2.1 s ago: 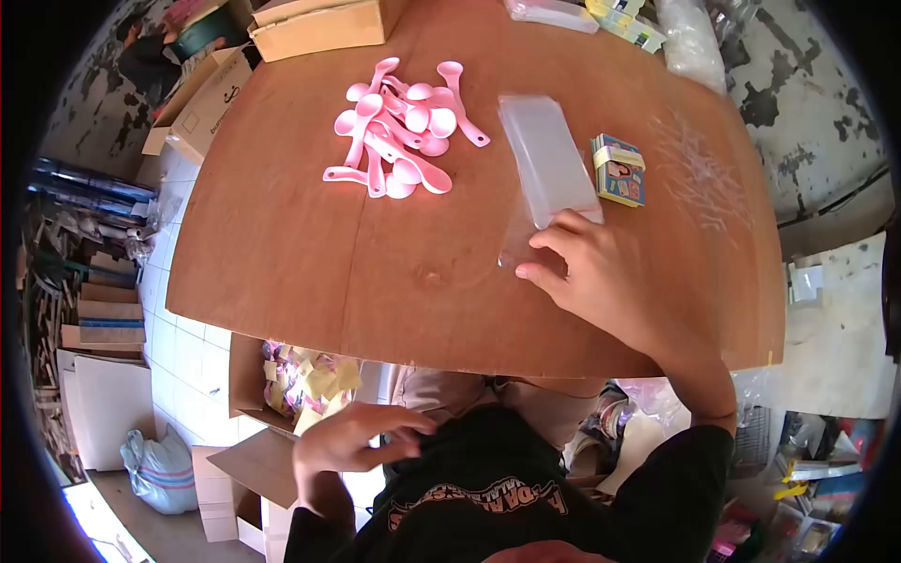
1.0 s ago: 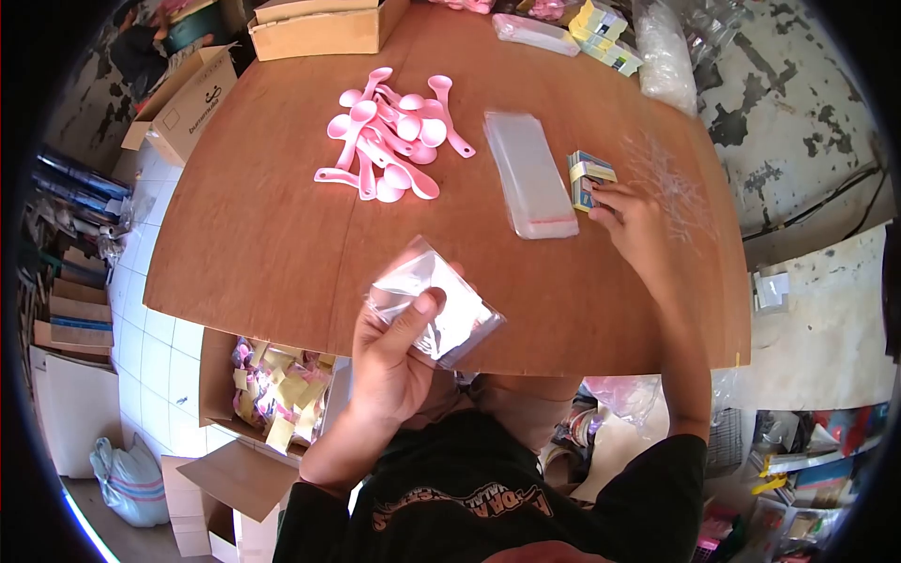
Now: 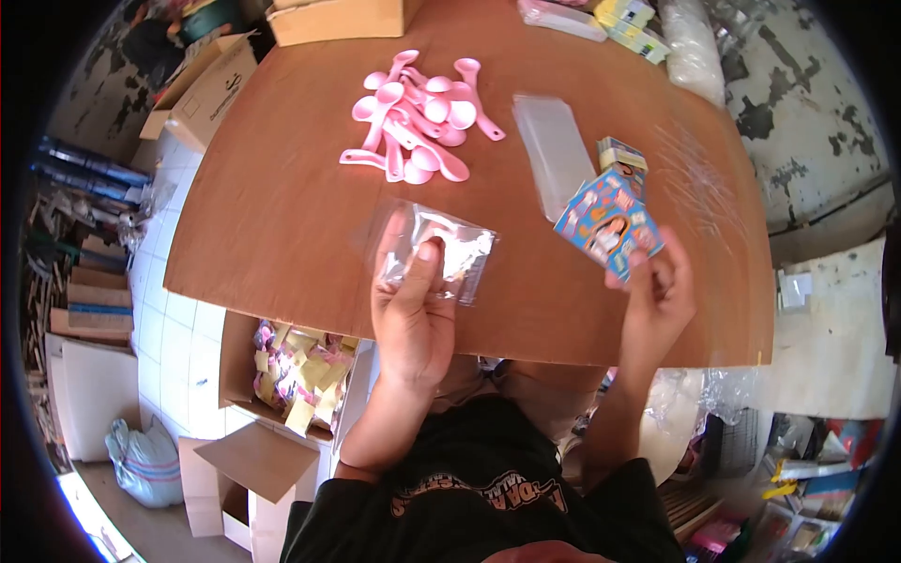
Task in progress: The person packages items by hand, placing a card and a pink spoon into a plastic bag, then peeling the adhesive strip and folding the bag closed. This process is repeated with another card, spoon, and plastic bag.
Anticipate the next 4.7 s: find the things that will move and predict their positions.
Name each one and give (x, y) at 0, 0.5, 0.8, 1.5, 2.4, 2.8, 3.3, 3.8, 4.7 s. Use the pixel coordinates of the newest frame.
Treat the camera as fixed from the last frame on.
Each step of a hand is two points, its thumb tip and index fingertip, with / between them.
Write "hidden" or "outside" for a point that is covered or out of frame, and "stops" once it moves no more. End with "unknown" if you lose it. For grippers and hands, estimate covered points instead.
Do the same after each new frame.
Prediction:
clear plastic bag: (427, 251) (433, 256) (430, 247) (436, 246) (471, 258) (454, 256) (459, 286) (444, 280) (448, 288)
blue printed card with yellow back: (608, 224) (653, 152) (618, 205) (518, 275) (478, 267) (467, 261) (468, 298) (458, 295) (430, 268)
left hand: (425, 254)/(407, 216) (430, 259)/(409, 219) (434, 251)/(412, 210) (456, 250)/(431, 209) (491, 271)/(498, 251) (509, 290)/(508, 250) (448, 266)/(450, 215) (449, 282)/(412, 207) (438, 275)/(456, 227)
right hand: (640, 254)/(658, 233) (671, 172)/(670, 172) (650, 234)/(640, 234) (552, 308)/(547, 304) (529, 305)/(524, 294) (517, 301)/(523, 282) (508, 327)/(499, 312) (499, 322)/(495, 321) (483, 331)/(471, 320)

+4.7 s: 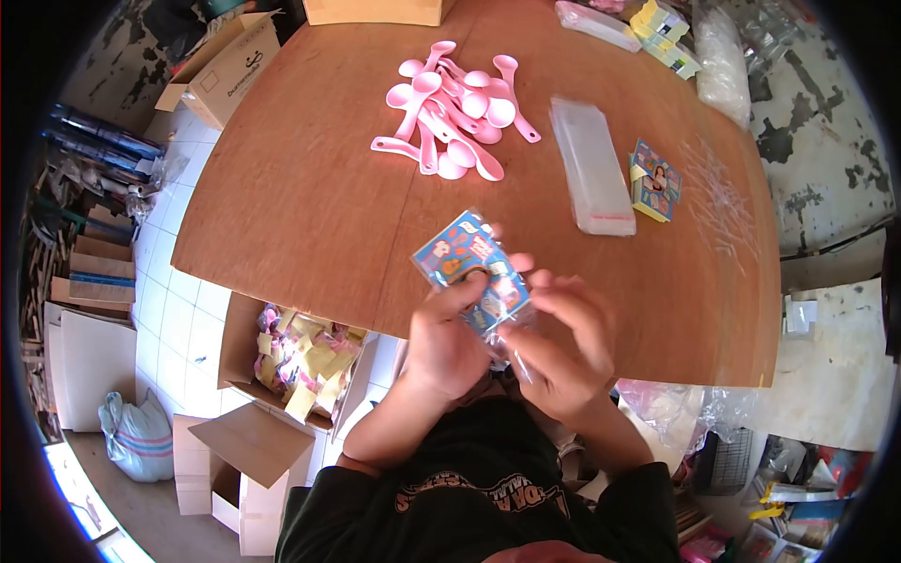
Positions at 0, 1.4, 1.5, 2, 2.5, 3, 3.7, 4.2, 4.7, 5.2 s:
clear plastic bag: (486, 293) (402, 265) (413, 264) (446, 273) (489, 284) (703, 219) (594, 325) (599, 345) (530, 279) (565, 260)
blue printed card with yellow back: (472, 272) (353, 248) (364, 248) (402, 250) (445, 255) (643, 205) (563, 371) (539, 356) (511, 339) (552, 297)
pink plastic spoon: (517, 117) (536, 279) (533, 300) (510, 306) (516, 297) (717, 226) (587, 324) (542, 311) (496, 299) (546, 265)
left hand: (477, 279)/(496, 229) (335, 231)/(353, 208) (348, 230)/(369, 207) (394, 234)/(422, 209) (456, 241)/(497, 230) (462, 254)/(442, 199) (580, 274)/(598, 255) (571, 328)/(603, 300) (485, 263)/(490, 210) (538, 236)/(548, 217)
right hand: (517, 339)/(509, 328) (593, 316)/(594, 299) (583, 334)/(586, 318) (566, 342)/(570, 325) (566, 344)/(575, 341) (748, 231)/(753, 221) (634, 280)/(640, 262) (637, 302)/(648, 294) (713, 200)/(712, 200) (742, 206)/(742, 182)

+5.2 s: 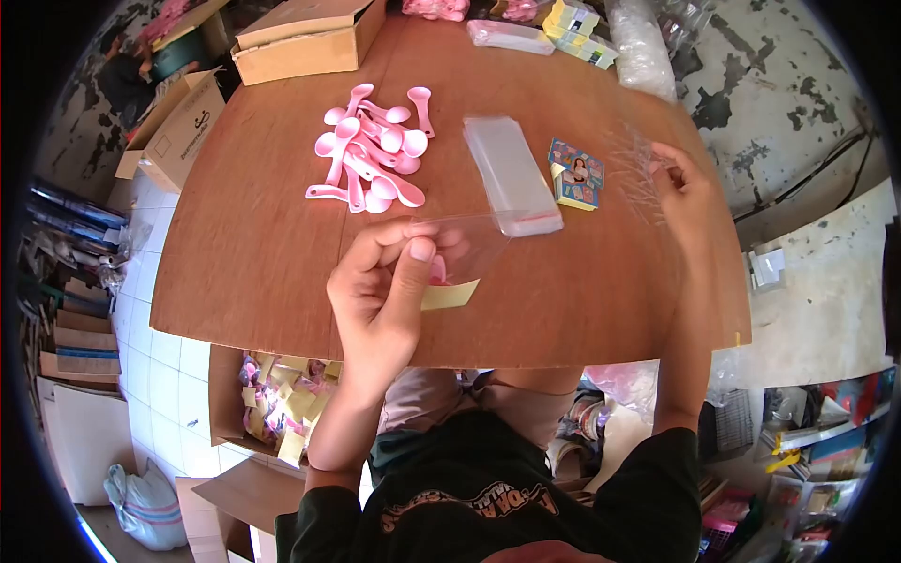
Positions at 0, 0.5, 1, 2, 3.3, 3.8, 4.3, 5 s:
clear plastic bag: (453, 260) (451, 262) (469, 245) (466, 268) (397, 419) hidden hidden hidden
blue printed card with yellow back: (448, 294) (444, 300) (478, 277) (464, 298) (391, 429) hidden hidden hidden
blue printed card with yellow back: (577, 170) (577, 170) (577, 170) (577, 170) (577, 170) (577, 170) (577, 170) (588, 154)
pink plastic spoon: (436, 267) (432, 270) (459, 257) (449, 256) hidden hidden hidden hidden
clear plastic bag: hidden hidden hidden hidden hidden (507, 173) (465, 230) (423, 263)
left hand: (423, 245)/(432, 227) (420, 248)/(431, 234) (480, 281)/(459, 193) (438, 238)/(455, 230) (393, 422)/(397, 401) (442, 467)/(463, 431) (498, 267)/(515, 246) (445, 264)/(435, 234)
right hand: (660, 174)/(656, 151) (664, 168)/(664, 158) (506, 232)/(502, 222) (496, 242)/(488, 232) (502, 284)/(499, 259) (533, 197)/(536, 199) (516, 319)/(522, 314) (605, 171)/(610, 161)

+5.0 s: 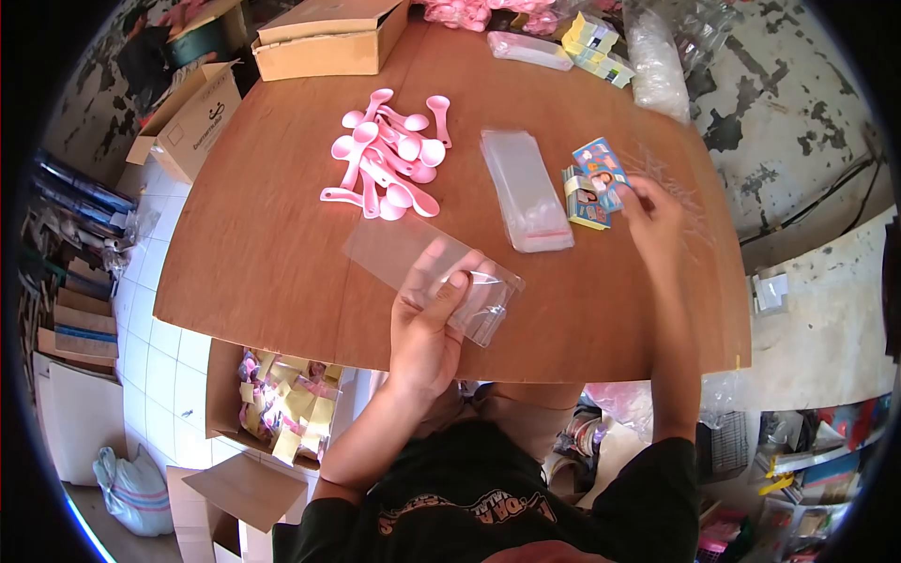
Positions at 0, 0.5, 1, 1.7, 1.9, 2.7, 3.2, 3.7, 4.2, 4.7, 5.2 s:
blue printed card with yellow back: (602, 175) (523, 312) (508, 314) (468, 304) (462, 297) (446, 294) (422, 306) (404, 299) (395, 306) (350, 298) (293, 308)
clear plastic bag: (434, 273) (407, 264) (410, 266) (435, 279) (443, 279) (436, 293) (436, 311) (434, 311) (442, 327) (411, 338) (356, 321)
left hand: (459, 276)/(450, 246) (443, 273)/(429, 241) (445, 276)/(421, 239) (469, 284)/(464, 252) (480, 295)/(482, 272) (506, 330)/(495, 288) (432, 292)/(432, 253) (454, 313)/(462, 276) (425, 305)/(437, 259) (360, 288)/(378, 259) (278, 293)/(296, 261)
right hand: (619, 192)/(623, 182) (561, 318)/(556, 311) (549, 318)/(543, 309) (520, 321)/(516, 298) (507, 330)/(509, 306) (495, 325)/(516, 283) (484, 332)/(485, 298) (468, 330)/(492, 318) (460, 336)/(490, 318) (466, 368)/(440, 356) (441, 123)/(446, 123)

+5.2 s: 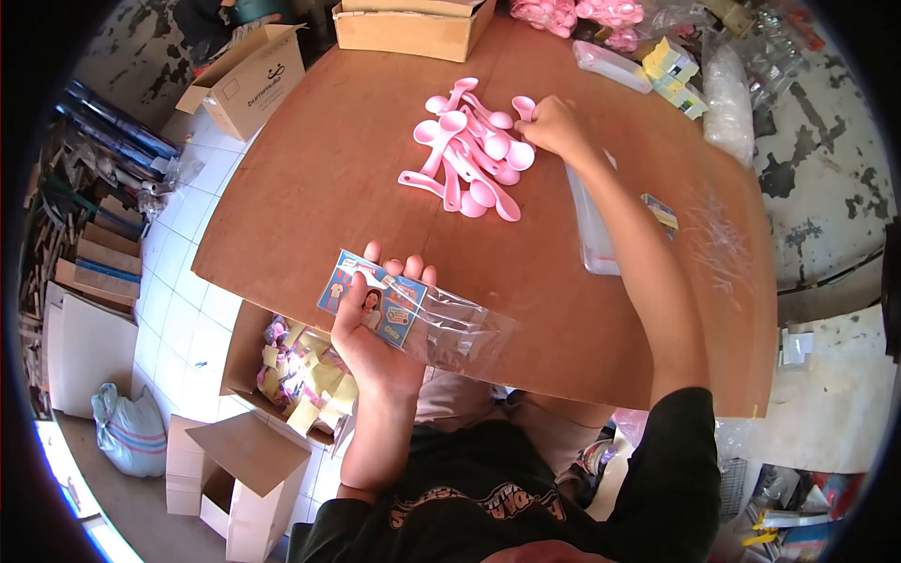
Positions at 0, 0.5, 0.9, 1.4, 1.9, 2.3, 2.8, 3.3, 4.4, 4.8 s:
blue printed card with yellow back: (372, 298) (365, 283) (422, 287) (407, 288) (404, 283) (434, 287) (502, 299) hidden hidden (570, 381)
pink plastic spoon: (527, 115) (570, 206) (541, 319) (574, 303) (549, 343) (530, 342) (562, 315) (650, 203) (595, 307) (569, 348)
clear plastic bag: (418, 314) (406, 295) (460, 309) (449, 305) (448, 300) (476, 311) (544, 312) (658, 209) (602, 368) (592, 338)
left hand: (353, 278)/(375, 246) (343, 262)/(368, 232) (405, 262)/(427, 231) (390, 266)/(410, 234) (378, 263)/(399, 228) (415, 267)/(443, 232) (482, 273)/(529, 258) (543, 312)/(512, 243) (584, 357)/(611, 324) (566, 331)/(585, 290)
right hand: (532, 128)/(535, 128) (575, 224)/(569, 223) (551, 346)/(536, 343) (583, 337)/(575, 310) (584, 364)/(563, 347) (572, 360)/(559, 327) (629, 327)/(614, 316) (692, 211)/(687, 206) (629, 333)/(636, 322) (713, 212)/(704, 216)

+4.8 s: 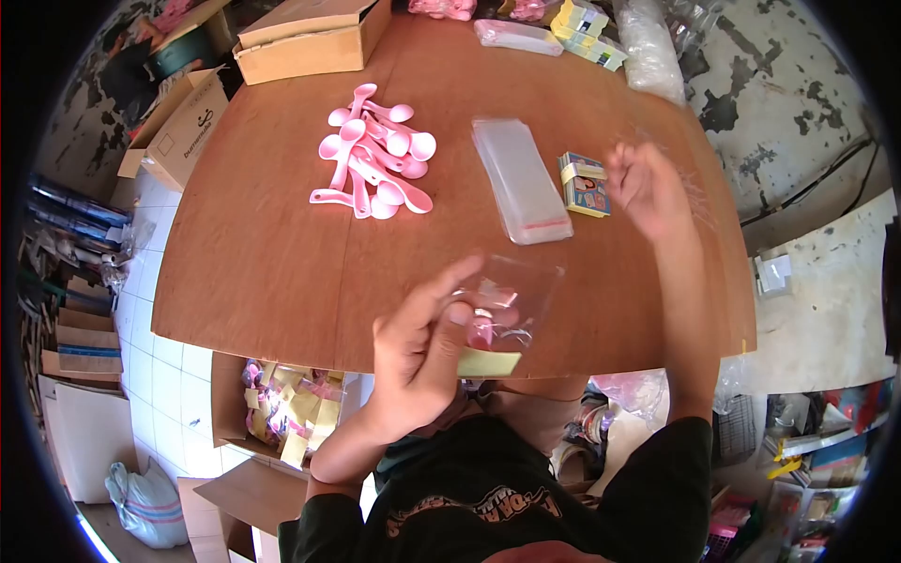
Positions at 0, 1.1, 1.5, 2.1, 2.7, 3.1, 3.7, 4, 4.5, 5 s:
blue printed card with yellow back: (487, 363) (501, 305) (494, 294) (487, 339) (486, 352) (486, 352) (459, 406) (339, 418) hidden hidden
pink plastic spoon: (480, 328) (494, 277) (499, 274) (489, 290) (480, 298) (481, 301) (450, 372) hidden hidden hidden
clear plastic bag: (501, 312) (509, 274) (499, 265) (490, 293) (489, 325) (489, 328) (459, 388) (335, 407) hidden hidden
left hand: (470, 311)/(483, 263) (479, 260)/(490, 249) (511, 295)/(493, 225) (478, 285)/(485, 259) (457, 289)/(473, 279) (447, 298)/(474, 296) (442, 403)/(439, 372) (344, 425)/(341, 400) (456, 457)/(471, 446) (511, 359)/(513, 306)
right hand: (633, 151)/(623, 156) (553, 270)/(535, 199) (533, 262)/(523, 249) (521, 284)/(515, 272) (530, 290)/(519, 287) (531, 297)/(517, 300) (496, 369)/(489, 346) (544, 241)/(541, 230) (538, 217)/(543, 217) (554, 216)/(560, 216)

